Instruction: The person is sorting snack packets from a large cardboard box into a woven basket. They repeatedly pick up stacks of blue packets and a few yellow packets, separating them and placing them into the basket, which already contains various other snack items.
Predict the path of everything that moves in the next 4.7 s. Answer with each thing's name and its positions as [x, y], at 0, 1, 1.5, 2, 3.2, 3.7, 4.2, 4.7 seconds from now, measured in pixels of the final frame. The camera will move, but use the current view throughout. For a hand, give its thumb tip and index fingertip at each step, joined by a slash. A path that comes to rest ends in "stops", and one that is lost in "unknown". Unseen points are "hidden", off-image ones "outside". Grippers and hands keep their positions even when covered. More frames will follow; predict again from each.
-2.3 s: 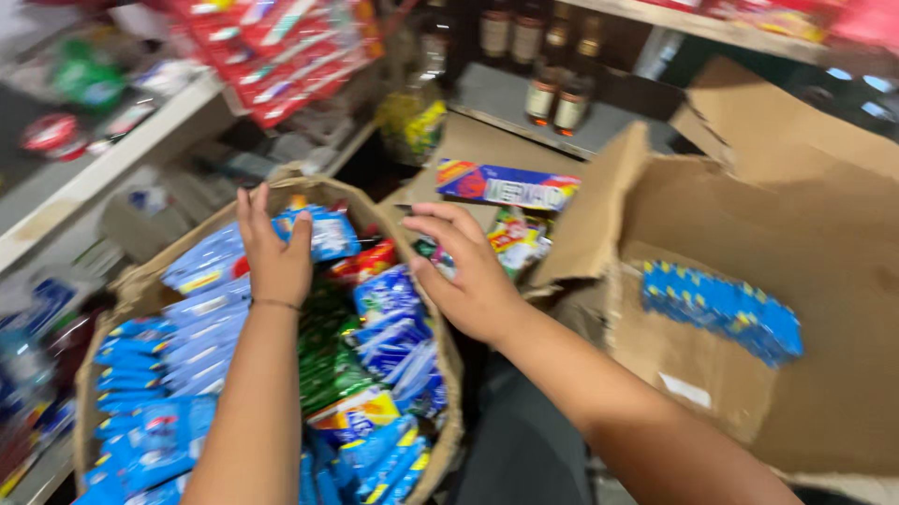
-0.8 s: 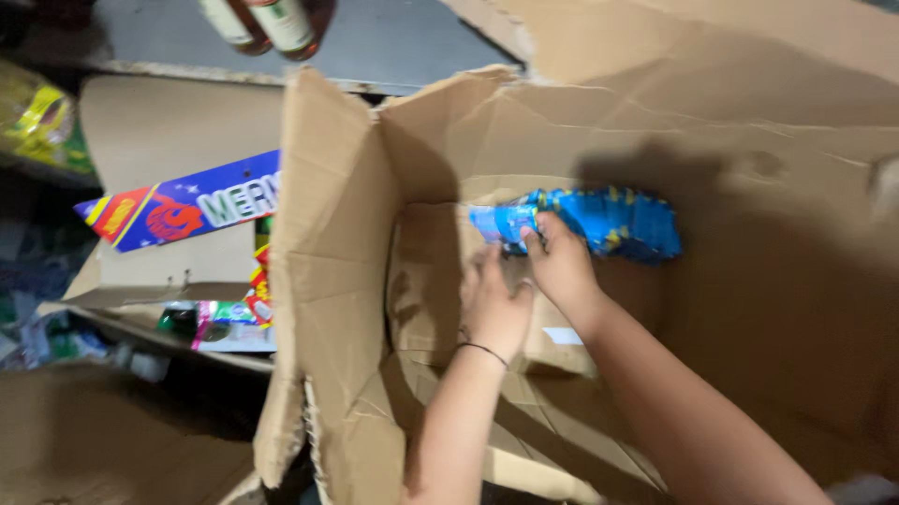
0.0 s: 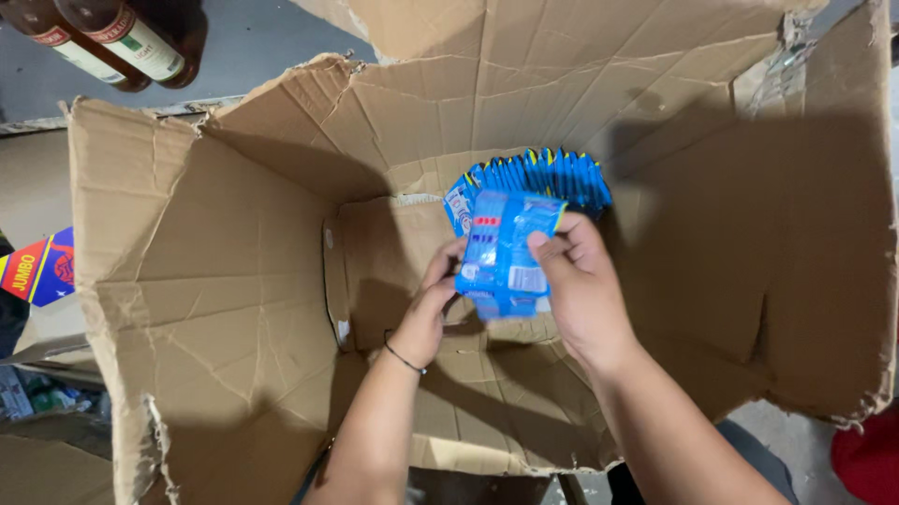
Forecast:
stack of blue packets: [508, 252] [467, 261] [479, 259] [487, 266] [471, 281] [529, 244] [496, 320] [407, 445]
left hand: [455, 279]/[469, 245] [438, 300]/[443, 243] [421, 267]/[438, 247] [457, 322]/[442, 243] [403, 301]/[441, 242] [424, 264]/[442, 249] [453, 343]/[454, 265] outside/[310, 402]
right hand: [536, 233]/[531, 223] [474, 262]/[473, 246] [494, 249]/[492, 236] [485, 265]/[492, 227] [470, 297]/[506, 209] [586, 244]/[538, 200] [504, 331]/[491, 292] [410, 500]/[408, 337]

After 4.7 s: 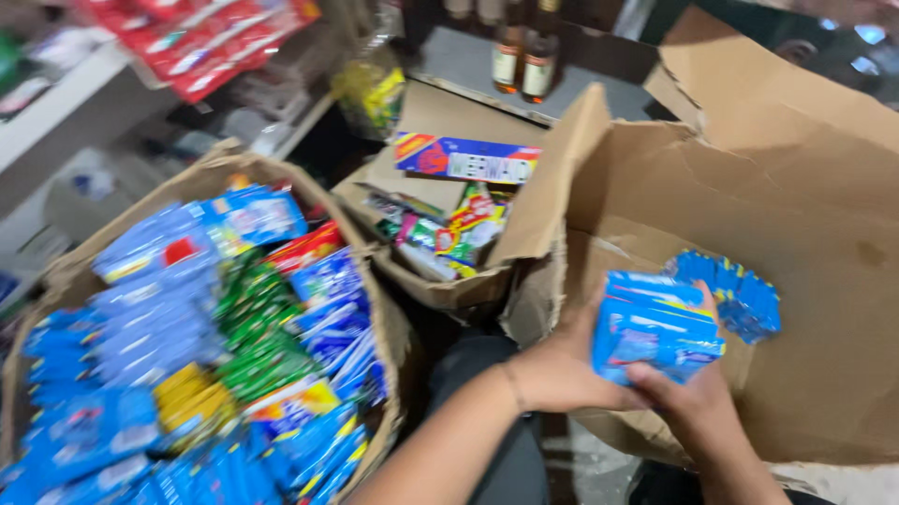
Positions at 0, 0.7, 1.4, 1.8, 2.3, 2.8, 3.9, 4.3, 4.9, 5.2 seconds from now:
stack of blue packets: [655, 331] [271, 281] [274, 272] [260, 261] stops
stack of blue packets: [695, 274] [695, 274] [695, 274] [695, 274] [695, 274] [690, 264] [720, 255] [689, 274] [736, 256] [788, 271]
left hand: [643, 404]/[604, 270] [274, 343]/[228, 249] [284, 325]/[231, 226] [479, 333]/[461, 251] [671, 322]/[682, 295] [653, 303]/[650, 294] [683, 310]/[686, 290] [637, 255]/[641, 265] [704, 283]/[704, 257] [677, 283]/[678, 282]
right hand: [630, 365]/[685, 278] [290, 330]/[284, 229] [304, 333]/[296, 255] [469, 339]/[464, 295] [670, 314]/[676, 288] [673, 273]/[685, 274] [749, 260]/[748, 253] [721, 275]/[725, 269] [731, 265]/[730, 256] [820, 266]/[813, 250]

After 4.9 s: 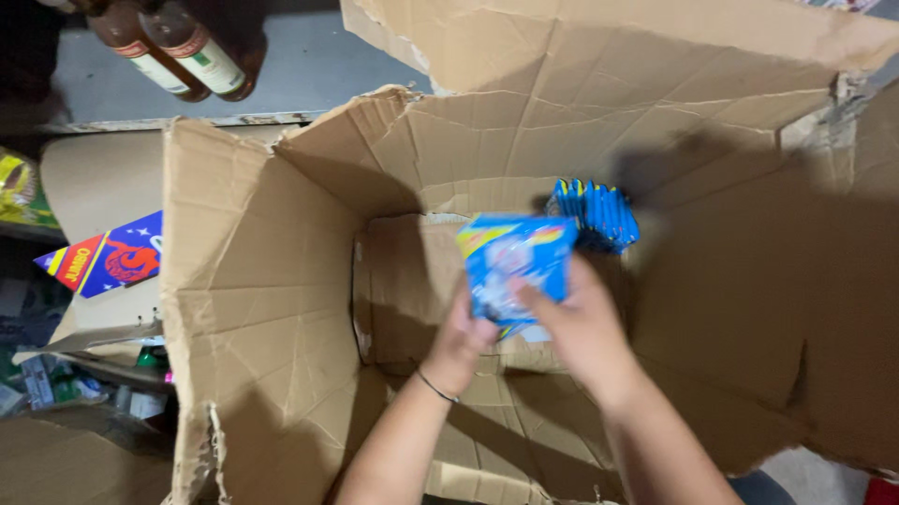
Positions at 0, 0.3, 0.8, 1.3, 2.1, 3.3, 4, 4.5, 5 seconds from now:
stack of blue packets: [517, 267] [580, 250] [498, 291] [564, 278] [456, 401] outside outside outside outside
left hand: [501, 322]/[494, 267] [491, 297]/[493, 289] [489, 307]/[471, 265] [508, 313]/[490, 278] [498, 421]/[423, 323] outside outside outside outside
right hand: [516, 284]/[516, 258] [601, 256]/[589, 225] [509, 296]/[535, 255] [592, 277]/[568, 240] [511, 386]/[508, 334] outside outside outside outside

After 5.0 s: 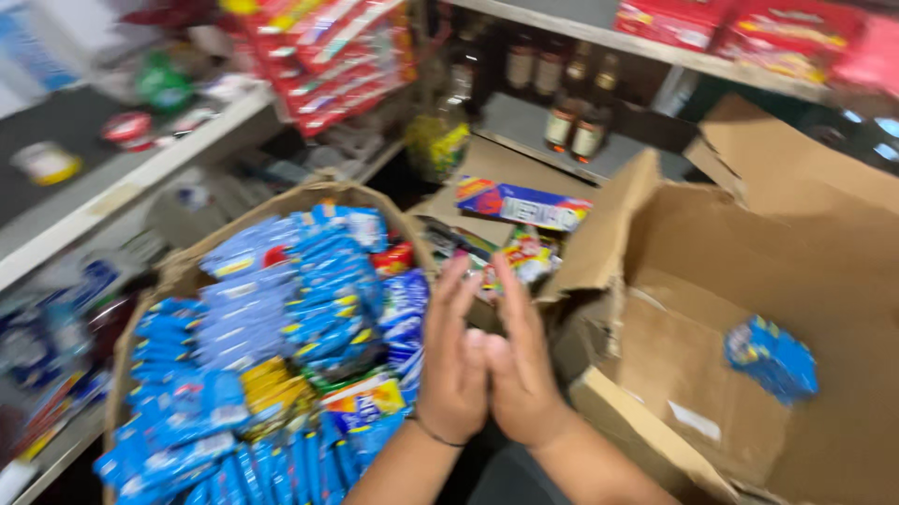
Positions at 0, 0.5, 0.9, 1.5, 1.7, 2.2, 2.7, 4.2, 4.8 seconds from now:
stack of blue packets: [757, 349] [757, 349] [757, 349] [728, 345] [725, 319] [736, 342] [789, 340] [753, 376] [367, 378]
left hand: [478, 332]/[475, 274] [746, 353]/[754, 330] [711, 372]/[702, 359] [703, 351]/[690, 339] [689, 313]/[707, 339] [727, 348]/[734, 332] [709, 353]/[716, 332] [739, 399]/[708, 346] [357, 385]/[305, 345]
right hand: [495, 338]/[505, 268] [763, 362]/[762, 330] [720, 361]/[725, 366] [719, 353]/[714, 359] [724, 333]/[713, 339] [750, 354]/[746, 351] [821, 339]/[820, 330] [769, 392]/[818, 353] [395, 388]/[401, 341]

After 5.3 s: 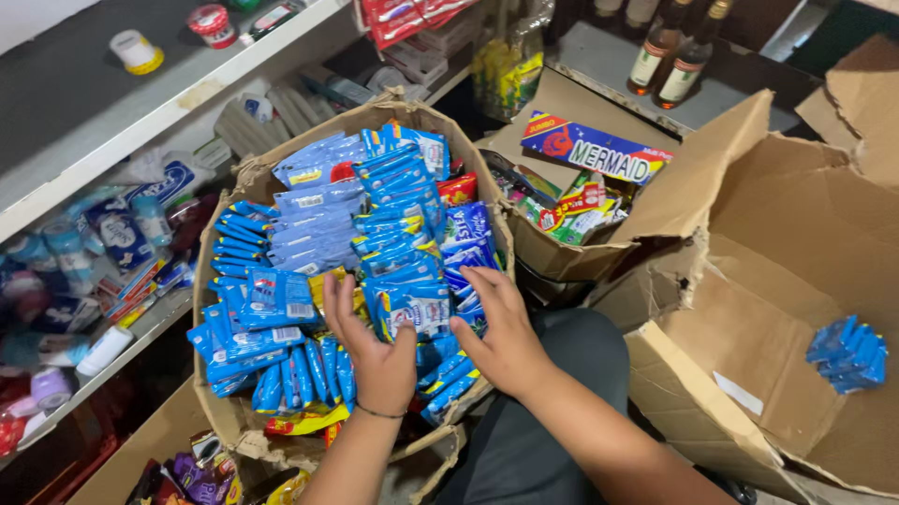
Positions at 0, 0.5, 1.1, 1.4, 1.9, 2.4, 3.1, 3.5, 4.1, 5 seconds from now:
stack of blue packets: [847, 353] [847, 353] [847, 353] [829, 361] [859, 283] outside [811, 303] [828, 301] outside [812, 315]
left hand: [403, 321]/[349, 277] [742, 349]/[776, 315] [756, 348]/[755, 338] [759, 334]/[755, 329] [763, 343]/[764, 306] [784, 341]/[803, 315] [751, 284]/[759, 297] [783, 304]/[774, 294] [778, 326]/[777, 314] [788, 304]/[782, 290]
right hand: [455, 322]/[467, 272] [728, 335]/[777, 305] [786, 351]/[793, 335] [787, 359]/[790, 363] [833, 313]/[829, 303] outside [821, 318]/[862, 307] [822, 316]/outside outside [816, 314]/[823, 310]

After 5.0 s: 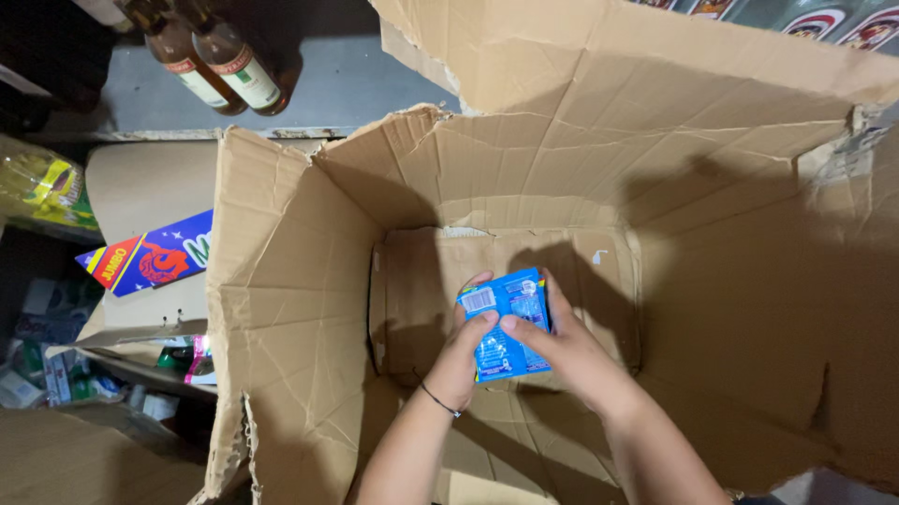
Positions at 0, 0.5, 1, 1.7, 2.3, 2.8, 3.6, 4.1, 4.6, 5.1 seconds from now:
stack of blue packets: [506, 325] [582, 285] [506, 322] [485, 463] outside outside outside hidden hidden hidden
left hand: [489, 312]/[487, 275] [537, 371]/[528, 305] [458, 298]/[499, 292] [487, 487]/[448, 391] outside outside outside outside/[504, 496] [483, 492]/[470, 457] outside/[483, 467]
right hand: [509, 319]/[528, 273] [597, 274]/[582, 244] [513, 328]/[542, 277] [518, 456]/[521, 364] outside outside outside outside/[519, 436] [544, 498]/[518, 472] outside/[490, 447]

